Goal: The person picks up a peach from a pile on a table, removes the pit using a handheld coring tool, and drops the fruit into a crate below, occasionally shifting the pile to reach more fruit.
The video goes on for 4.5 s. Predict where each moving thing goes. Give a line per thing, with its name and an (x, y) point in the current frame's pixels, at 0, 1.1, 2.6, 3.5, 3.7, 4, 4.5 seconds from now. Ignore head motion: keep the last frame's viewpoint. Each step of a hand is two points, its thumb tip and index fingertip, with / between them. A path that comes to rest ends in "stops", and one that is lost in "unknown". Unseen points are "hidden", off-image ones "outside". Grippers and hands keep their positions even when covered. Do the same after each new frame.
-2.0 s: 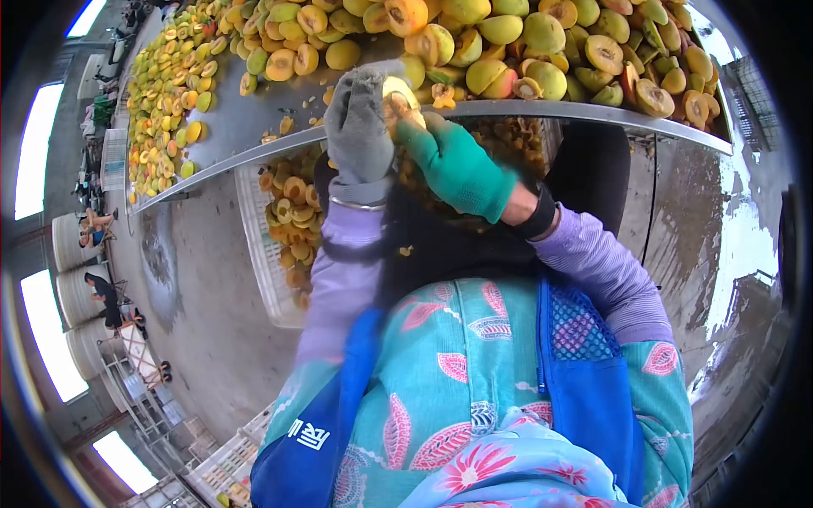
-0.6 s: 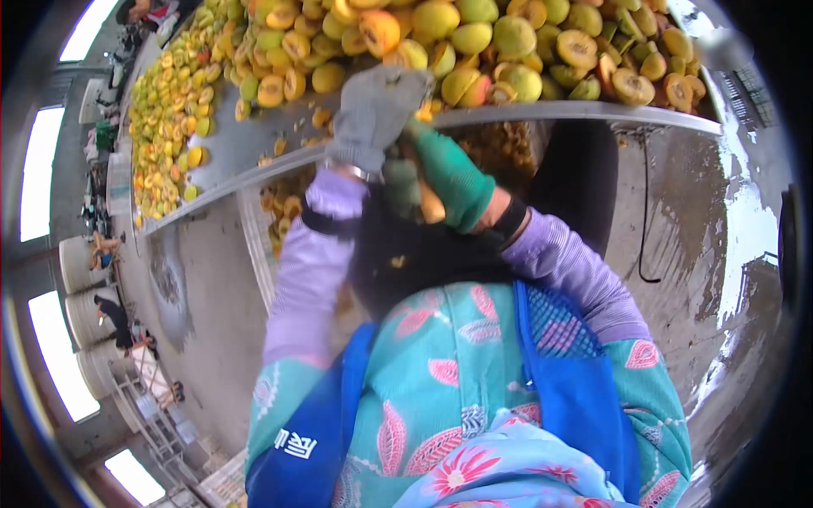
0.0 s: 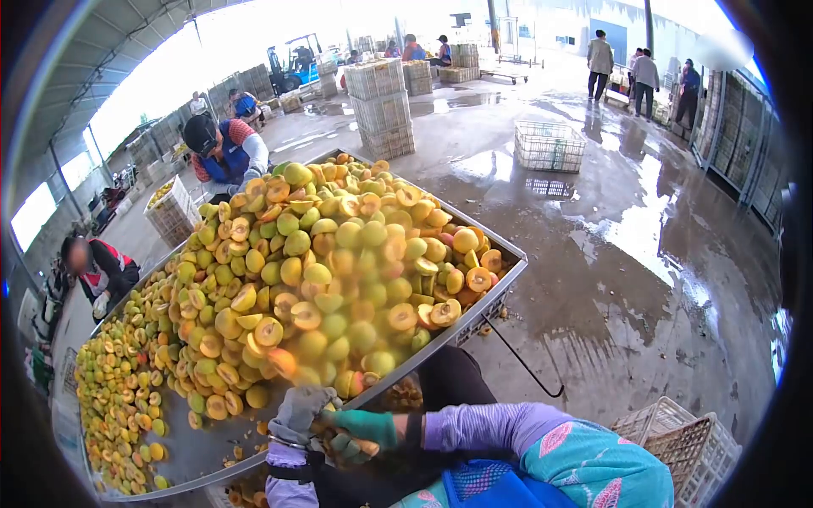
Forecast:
wooden-handled coring tool: (352, 441) (368, 437) (333, 424) (348, 450) (348, 445) (328, 478) (329, 486)
yellow peach half: hidden hidden (319, 411) (325, 403) (314, 418) (286, 459) (285, 470)
left hand: (327, 393)/(333, 400) (289, 403)/(276, 399) (300, 404)/(305, 396) (319, 389)/(330, 391) (291, 404)/(312, 402) (259, 447)/(281, 439) (255, 459)/(276, 450)
right hand: (318, 411)/(335, 435) (343, 410)/(348, 429) (325, 428)/(335, 430) (319, 417)/(325, 444) (323, 424)/(333, 443) (301, 461)/(316, 479) (302, 472)/(319, 487)

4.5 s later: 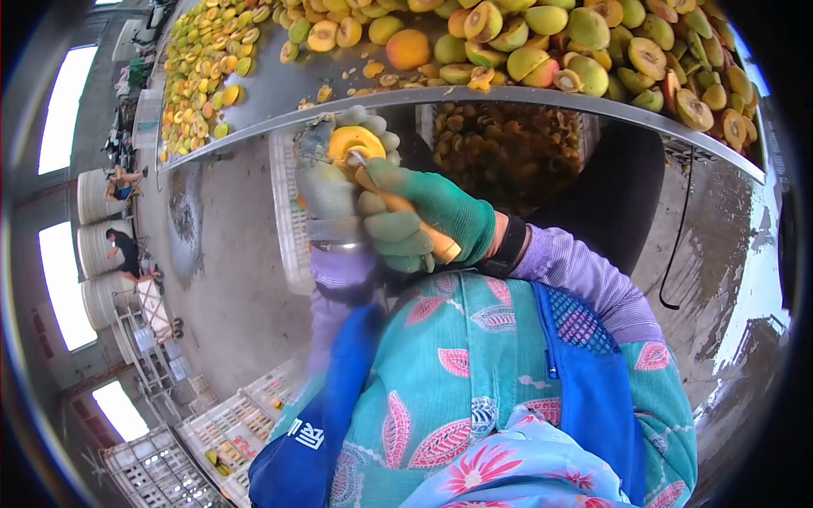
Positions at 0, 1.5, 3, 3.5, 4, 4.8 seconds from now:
wooden-handled coring tool: (405, 210) (460, 85) (490, 147) outside outside outside
large orange peach half: (408, 50) (431, 64) (309, 181) hidden hidden hidden
pile of peach halves: (533, 38) (533, 38) (533, 38) (533, 38) outside outside
left hand: (317, 117)/(359, 111) (391, 34)/(436, 29) (319, 170)/(312, 157) (239, 85)/(239, 83) outside outside/(320, 0)
right hand: (377, 165)/(388, 205) (450, 90)/(460, 102) (487, 97)/(468, 131) outside outside outside

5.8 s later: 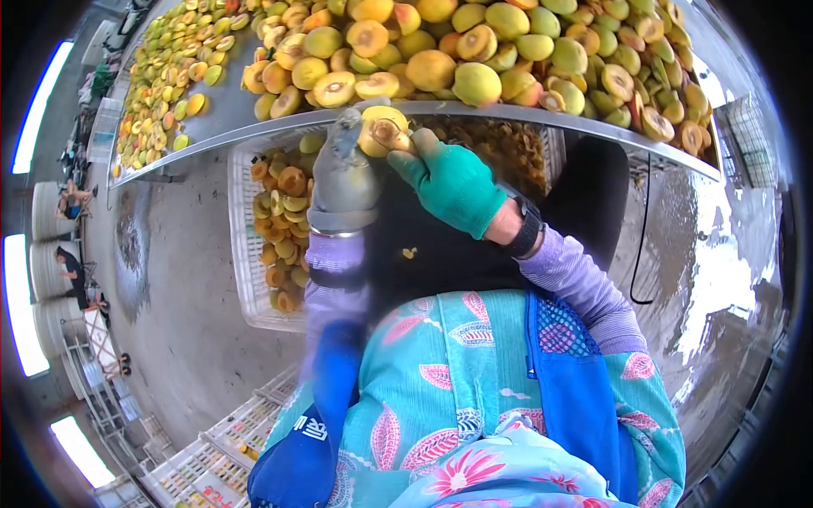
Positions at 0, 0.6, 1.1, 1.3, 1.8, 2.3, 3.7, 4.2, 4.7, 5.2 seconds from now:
wooden-handled coring tool: (404, 144) (440, 148) (455, 217) (458, 218) (474, 195) (469, 182) (468, 186) (475, 189) (482, 180) (462, 166)
small yellow-green peach half: (382, 131) (425, 134) (441, 134) (450, 129) (452, 111) (465, 109) (449, 121) (449, 116) (405, 113) hidden
left hand: (389, 127)/(384, 105) (421, 114)/(425, 103) (432, 97)/(436, 102) (445, 92)/(454, 104) (441, 80)/(452, 83) (473, 75)/(475, 86) (453, 79)/(474, 112) (436, 71)/(456, 87) (375, 70)/(422, 84) (298, 144)/(287, 140)
right hand: (394, 161)/(419, 153) (432, 153)/(423, 158) (445, 148)/(420, 185) (454, 143)/(429, 180) (457, 127)/(447, 173) (465, 119)/(449, 162) (466, 134)/(449, 174) (476, 138)/(462, 174) (478, 177)/(480, 180) (455, 169)/(456, 187)

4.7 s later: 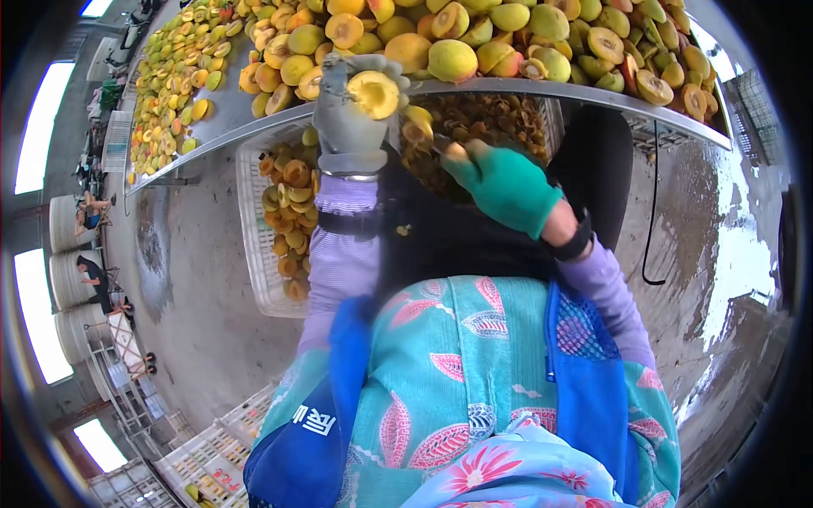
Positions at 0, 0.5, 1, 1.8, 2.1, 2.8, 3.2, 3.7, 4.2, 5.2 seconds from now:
wooden-handled coring tool: (457, 154) (439, 142) (377, 98) (404, 114) (429, 173) (466, 147) (456, 155) (398, 96) (400, 109) (434, 174)
yellow peach half with brown pit: (313, 83) (313, 83) (342, 93) (393, 89) (423, 80) (325, 128) hidden hidden hidden hidden
golden peach half: (297, 70) (297, 70) (297, 70) (297, 70) (297, 70) (297, 70) (295, 59) (375, 87) (375, 101) (415, 95)
left hand: (337, 60)/(386, 66) (285, 136)/(277, 134) (350, 96)/(341, 69) (368, 61)/(382, 60) (410, 52)/(426, 57) (317, 107)/(341, 105) (301, 61)/(292, 47) (360, 71)/(381, 56) (364, 82)/(393, 76) (408, 74)/(424, 68)
right hand: (450, 150)/(458, 154) (429, 145)/(437, 163) (371, 114)/(397, 112) (392, 122)/(413, 128) (412, 101)/(404, 136) (458, 104)/(454, 138) (444, 114)/(438, 146) (387, 104)/(410, 113) (394, 124)/(419, 123) (407, 112)/(404, 151)

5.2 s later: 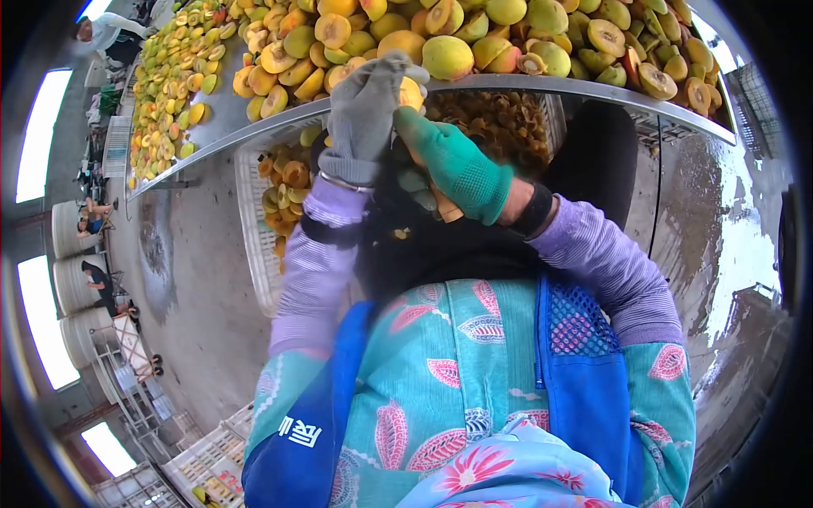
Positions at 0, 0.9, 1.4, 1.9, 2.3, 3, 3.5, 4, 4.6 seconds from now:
wooden-handled coring tool: (429, 178) (416, 160) (420, 166) (444, 107) (406, 98) (410, 108) (435, 155) (403, 157) (427, 141)
golden peach half: (408, 95) (379, 97) (339, 109) hidden hidden hidden hidden hidden hidden
pale yellow peach half: hidden hidden hidden (357, 65) (381, 86) (398, 80) (421, 79) (353, 100) hidden
left hand: (400, 74)/(416, 67) (349, 63)/(398, 67) (302, 82)/(351, 73) (347, 70)/(331, 60) (373, 67)/(377, 53) (375, 57)/(392, 51) (414, 43)/(433, 60) (328, 75)/(365, 74) (280, 96)/(262, 92)
right hand: (399, 114)/(398, 155) (414, 105)/(412, 151) (414, 167)/(435, 166) (437, 113)/(439, 126) (397, 110)/(415, 120) (398, 109)/(403, 124) (420, 85)/(402, 130) (394, 105)/(394, 147) (408, 92)/(403, 123)

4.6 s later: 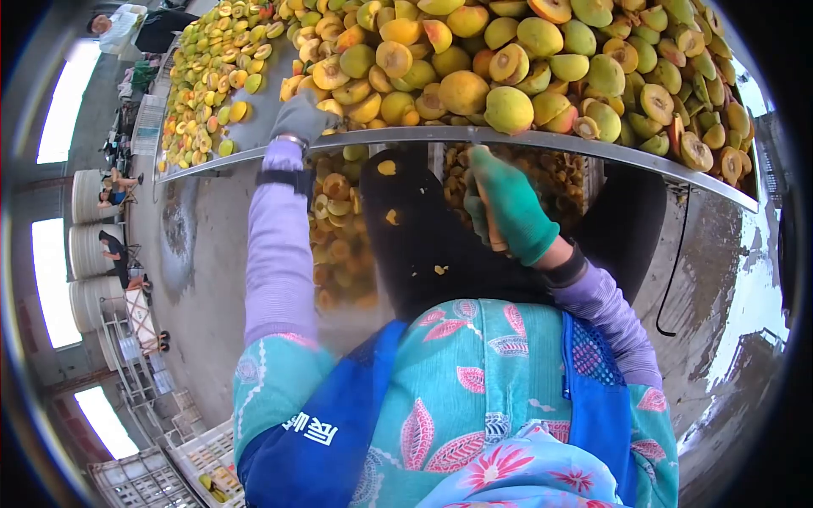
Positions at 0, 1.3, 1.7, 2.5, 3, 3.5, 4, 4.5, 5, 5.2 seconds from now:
wooden-handled coring tool: (486, 203) (469, 201) (527, 194) (423, 134) (454, 129) (444, 140) (441, 151) (459, 213) (468, 196) (506, 205)
yellow peach half: (328, 113) (473, 123) (358, 172) hidden hidden hidden hidden hidden hidden hidden
green-skinned peach half: (306, 121) (306, 121) (306, 121) (380, 122) (436, 118) (426, 121) (433, 127) (459, 142) (437, 126) (353, 145)
left hand: (333, 115)/(314, 108) (474, 86)/(487, 103) (339, 137)/(354, 137) (404, 119)/(389, 91) (451, 121)/(448, 95) (428, 108)/(428, 90) (399, 95)/(431, 92) (488, 113)/(487, 123) (405, 82)/(450, 98) (320, 108)/(373, 109)
right hand: (475, 153)/(465, 180) (460, 134)/(445, 173) (520, 145)/(520, 178) (416, 144)/(434, 152) (445, 138)/(457, 143) (435, 147)/(442, 165) (428, 158)/(440, 165) (446, 141)/(432, 178) (458, 144)/(464, 194) (494, 157)/(492, 207)

